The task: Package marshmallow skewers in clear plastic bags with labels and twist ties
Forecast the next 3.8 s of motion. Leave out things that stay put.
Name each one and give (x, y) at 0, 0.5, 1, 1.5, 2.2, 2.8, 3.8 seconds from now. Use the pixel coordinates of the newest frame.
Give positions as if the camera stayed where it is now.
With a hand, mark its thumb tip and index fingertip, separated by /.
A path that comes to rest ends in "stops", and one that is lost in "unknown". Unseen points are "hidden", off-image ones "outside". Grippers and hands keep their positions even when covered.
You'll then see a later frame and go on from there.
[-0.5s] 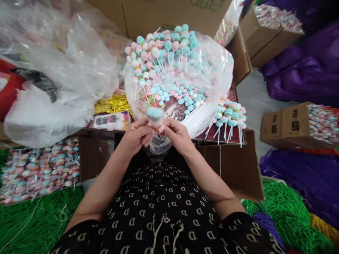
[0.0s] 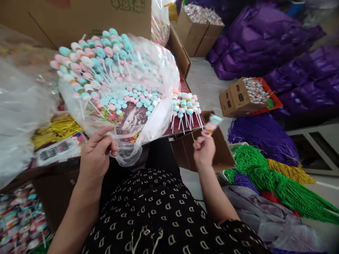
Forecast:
empty clear bag with printed label: (59, 150) (59, 150) (73, 149) (95, 136) (119, 139) (123, 142) (146, 136)
left hand: (114, 135)/(114, 127) (87, 138)/(92, 133) (73, 141)/(73, 143) (92, 137)/(94, 138) (116, 140)/(115, 146) (125, 145)/(121, 151) (142, 138)/(140, 145)
right hand: (205, 134)/(204, 140) (216, 132)/(218, 137) (160, 131)/(161, 132) (107, 141)/(109, 130) (121, 127)/(131, 135) (127, 132)/(137, 140) (149, 126)/(145, 128)

